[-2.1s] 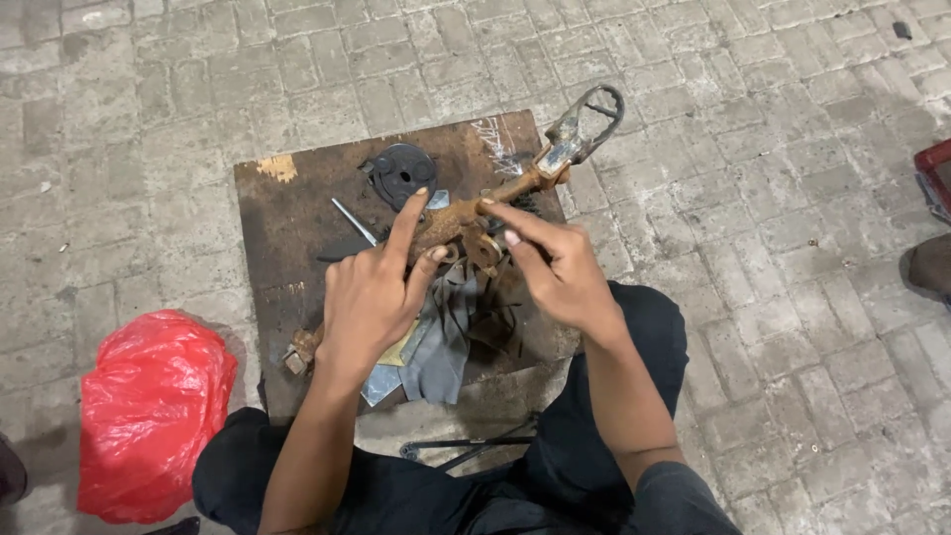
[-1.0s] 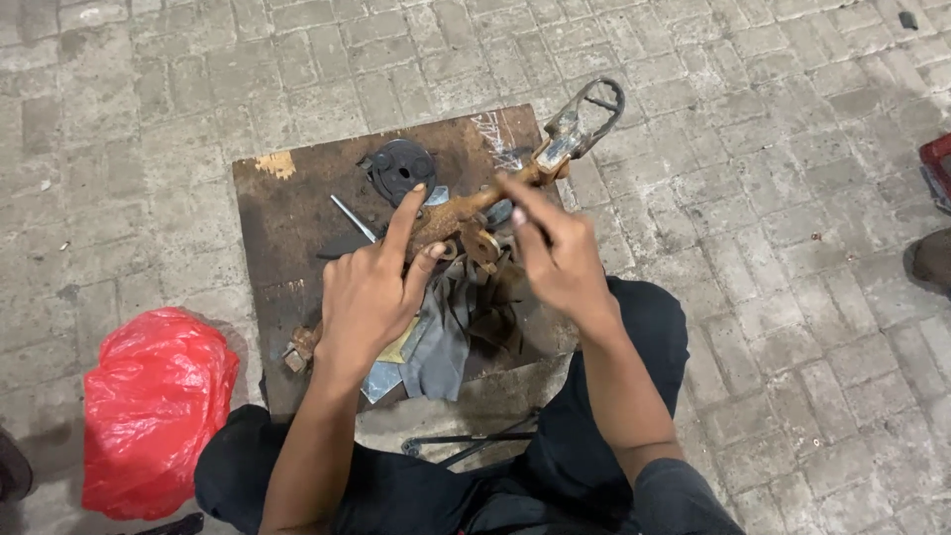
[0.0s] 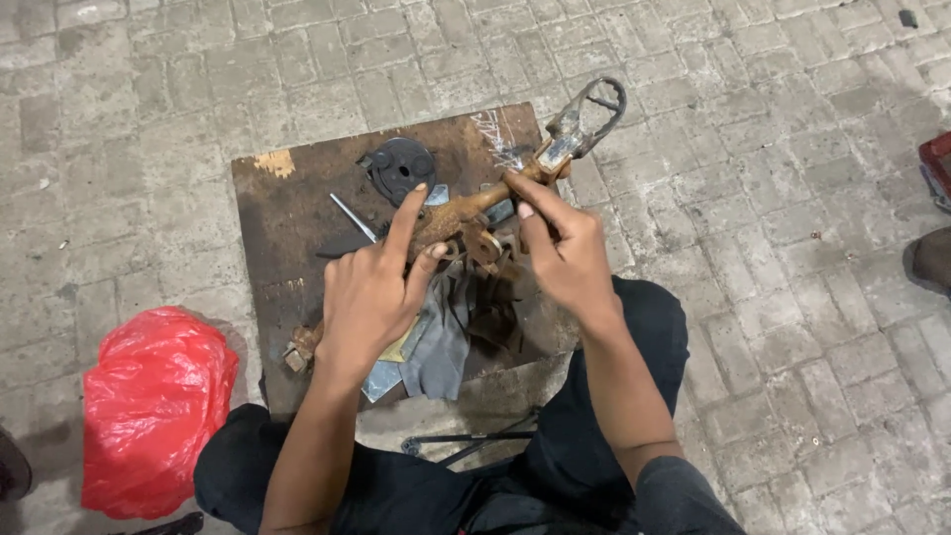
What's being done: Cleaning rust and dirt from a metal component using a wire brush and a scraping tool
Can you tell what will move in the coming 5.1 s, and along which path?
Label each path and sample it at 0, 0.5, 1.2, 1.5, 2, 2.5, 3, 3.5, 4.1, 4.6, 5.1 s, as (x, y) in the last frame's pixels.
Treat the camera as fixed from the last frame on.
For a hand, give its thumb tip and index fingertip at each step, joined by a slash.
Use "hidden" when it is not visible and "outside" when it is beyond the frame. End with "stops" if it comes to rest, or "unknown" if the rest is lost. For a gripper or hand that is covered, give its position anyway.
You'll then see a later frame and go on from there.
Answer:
right hand: (528, 208)/(505, 174) (518, 222)/(490, 189) (506, 236)/(481, 201) (518, 226)/(493, 190) (531, 211)/(509, 172) (523, 218)/(500, 177) (520, 222)/(495, 189) (534, 204)/(507, 170) (516, 227)/(488, 190) (530, 208)/(504, 170) (527, 206)/(503, 171)

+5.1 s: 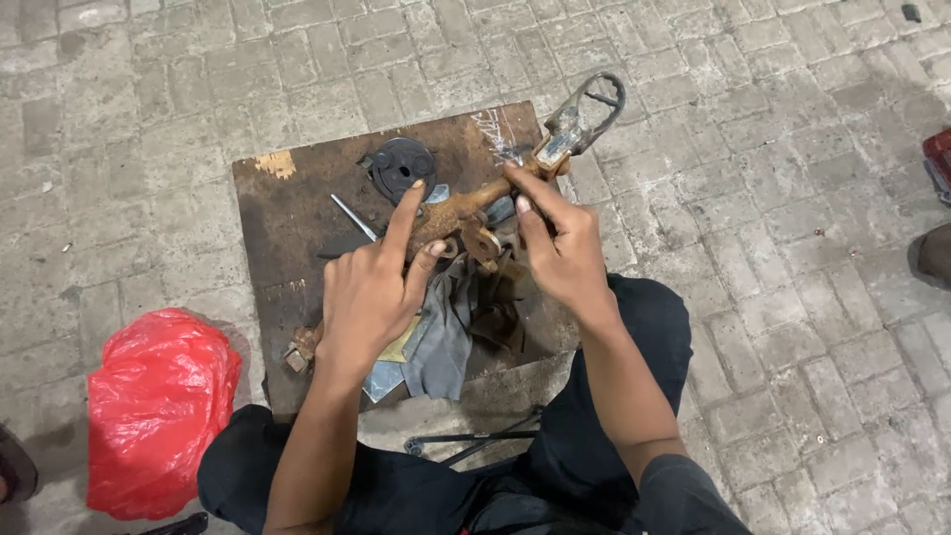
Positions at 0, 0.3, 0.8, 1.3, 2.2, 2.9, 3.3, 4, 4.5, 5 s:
rusty metal footrest bar: (437, 220) (437, 222) (435, 223) (438, 226) (440, 225) (440, 226) (439, 228) (435, 259) (433, 260) (429, 272)
left hand: (436, 242)/(417, 186) (436, 242)/(417, 186) (436, 243)/(417, 186) (438, 245)/(419, 188) (440, 246)/(421, 190) (442, 247)/(424, 190) (443, 247)/(424, 193) (457, 284)/(442, 229) (442, 271)/(442, 228) (442, 280)/(448, 246)
right hand: (527, 202)/(503, 167) (531, 205)/(504, 170) (534, 200)/(509, 165) (520, 225)/(487, 195) (513, 230)/(480, 207) (519, 223)/(485, 194) (529, 211)/(498, 182) (546, 209)/(519, 185) (538, 210)/(512, 189) (531, 238)/(514, 215)

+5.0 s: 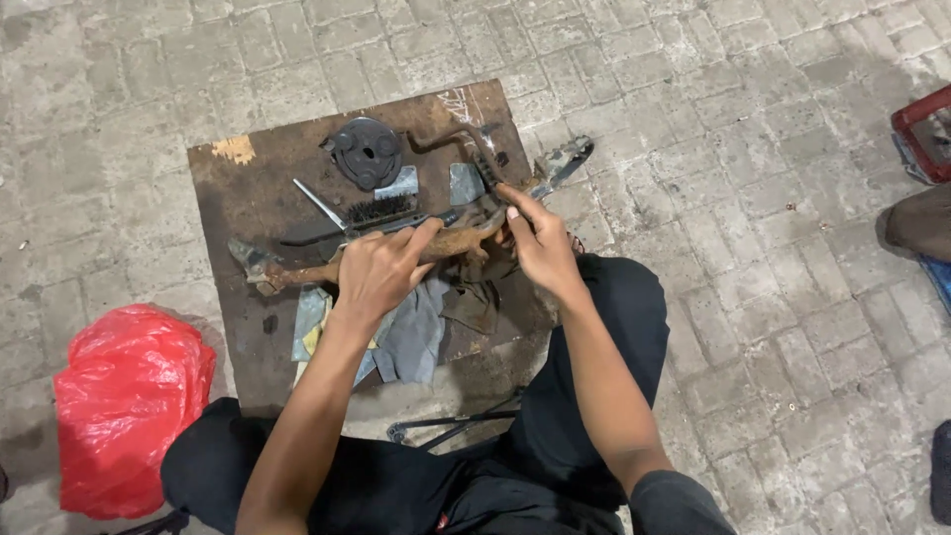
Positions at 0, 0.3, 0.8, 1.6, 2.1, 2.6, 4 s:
left hand: (429, 257)/(434, 222) (425, 264)/(435, 230) (421, 273)/(431, 237) (424, 268)/(432, 238) (423, 278)/(430, 241) stops
right hand: (519, 211)/(500, 188) (512, 225)/(500, 198) (491, 247)/(484, 223) (488, 238)/(477, 225) (505, 248)/(498, 234) (501, 243)/(497, 226) (500, 249)/(489, 235)

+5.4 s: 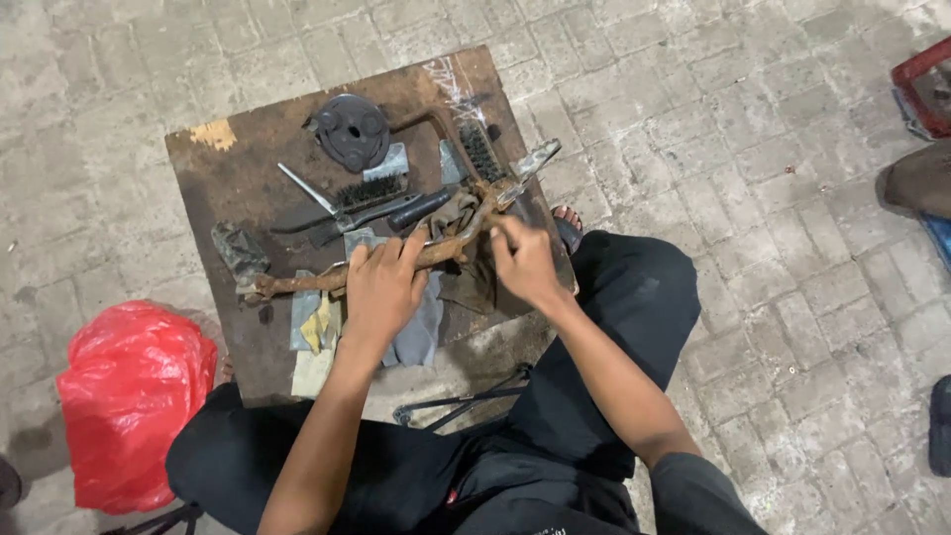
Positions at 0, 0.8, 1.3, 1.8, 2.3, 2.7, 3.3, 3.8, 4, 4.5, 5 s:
right hand: (497, 230)/(484, 224) (502, 233)/(490, 224) (476, 264)/(462, 250) (493, 249)/(482, 227) (473, 262)/(468, 242) (489, 244)/(482, 234) (469, 234)/(472, 235) (473, 228)/(478, 229) stops

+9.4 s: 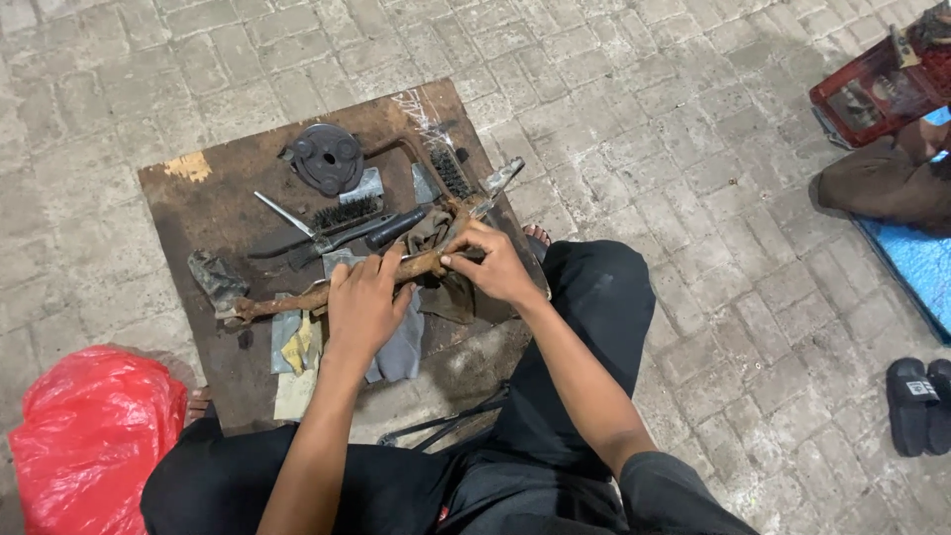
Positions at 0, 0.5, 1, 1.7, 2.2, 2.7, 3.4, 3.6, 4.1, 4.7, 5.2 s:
rusty metal footrest bar: (388, 275) (386, 278) (386, 283) (382, 290) (380, 293) (386, 291) (378, 292) stops
left hand: (410, 285)/(399, 246) (405, 291)/(397, 251) (409, 295)/(402, 254) (408, 294)/(398, 268) (409, 297)/(398, 275) (409, 295)/(401, 264) (415, 291)/(412, 263) stops
right hand: (446, 258)/(447, 252) (448, 259)/(452, 254) (458, 253)/(459, 254) (449, 261)/(452, 259) (454, 249)/(452, 245) (448, 266)/(442, 257) (444, 263)/(434, 255) (432, 274)/(425, 263) (454, 258)/(449, 244) (458, 255)/(450, 253) (441, 268)/(440, 266)

